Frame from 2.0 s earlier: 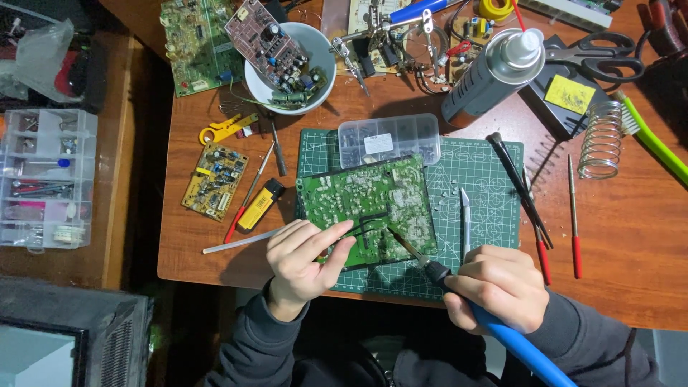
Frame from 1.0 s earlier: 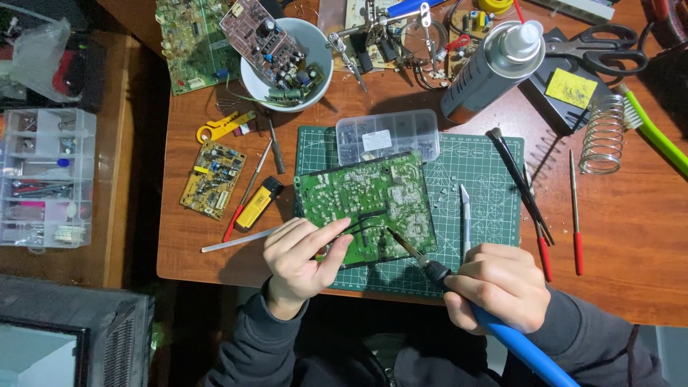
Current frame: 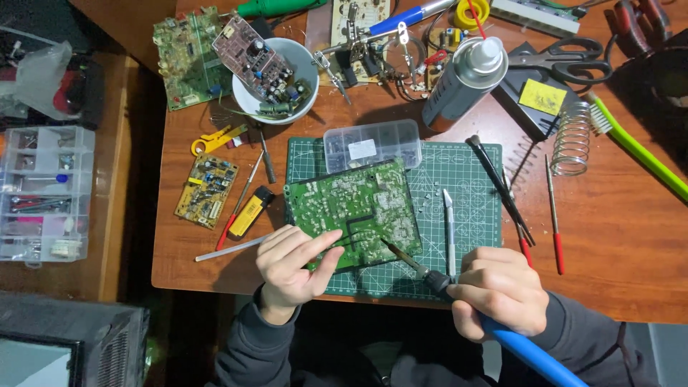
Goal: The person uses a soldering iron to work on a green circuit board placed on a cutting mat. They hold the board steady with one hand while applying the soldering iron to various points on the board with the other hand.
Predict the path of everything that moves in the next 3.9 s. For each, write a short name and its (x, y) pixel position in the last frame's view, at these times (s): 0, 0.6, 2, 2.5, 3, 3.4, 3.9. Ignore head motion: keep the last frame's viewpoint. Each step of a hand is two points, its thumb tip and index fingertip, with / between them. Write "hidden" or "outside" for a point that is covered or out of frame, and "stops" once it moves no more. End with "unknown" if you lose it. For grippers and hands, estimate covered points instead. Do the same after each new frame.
blue-handled soldering iron: (478, 315) (485, 307) (472, 294) (470, 291) (463, 297) (455, 293) (484, 309)
black curved tweezers: (331, 244) (327, 242) (318, 241) (319, 238) (324, 233) (322, 234) (320, 236)
left hand: (341, 246)/(340, 234) (337, 240)/(334, 229) (327, 239)/(327, 228) (326, 236)/(325, 224) stops
right hand: (455, 294)/(452, 293) (468, 289)/(463, 289) (455, 268)/(453, 278) (447, 267)/(444, 270) (434, 274)/(435, 273) (426, 279)/(428, 269) (465, 285)/(462, 288)

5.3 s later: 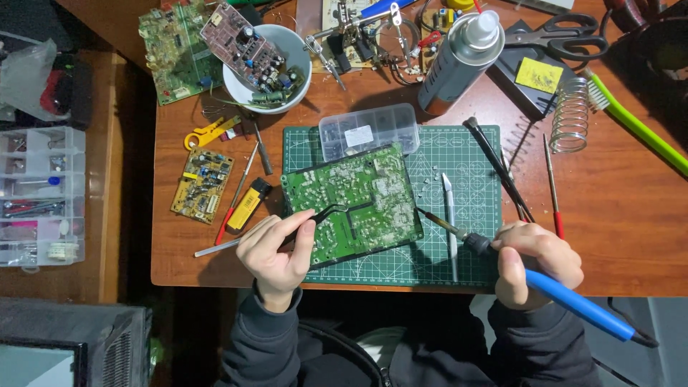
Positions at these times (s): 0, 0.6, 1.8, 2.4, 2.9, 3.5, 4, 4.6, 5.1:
blue-handled soldering iron: (521, 270) (531, 281) (515, 276) (518, 279) (521, 282) (536, 287) (516, 284) (506, 286) (504, 286)
right hand: (506, 248)/(503, 250) (523, 257)/(518, 255) (500, 251)/(497, 258) (503, 255)/(500, 261) (509, 256)/(504, 263) (533, 269)/(511, 267) (506, 268)/(492, 264) (489, 269)/(480, 267) (488, 270)/(479, 268)

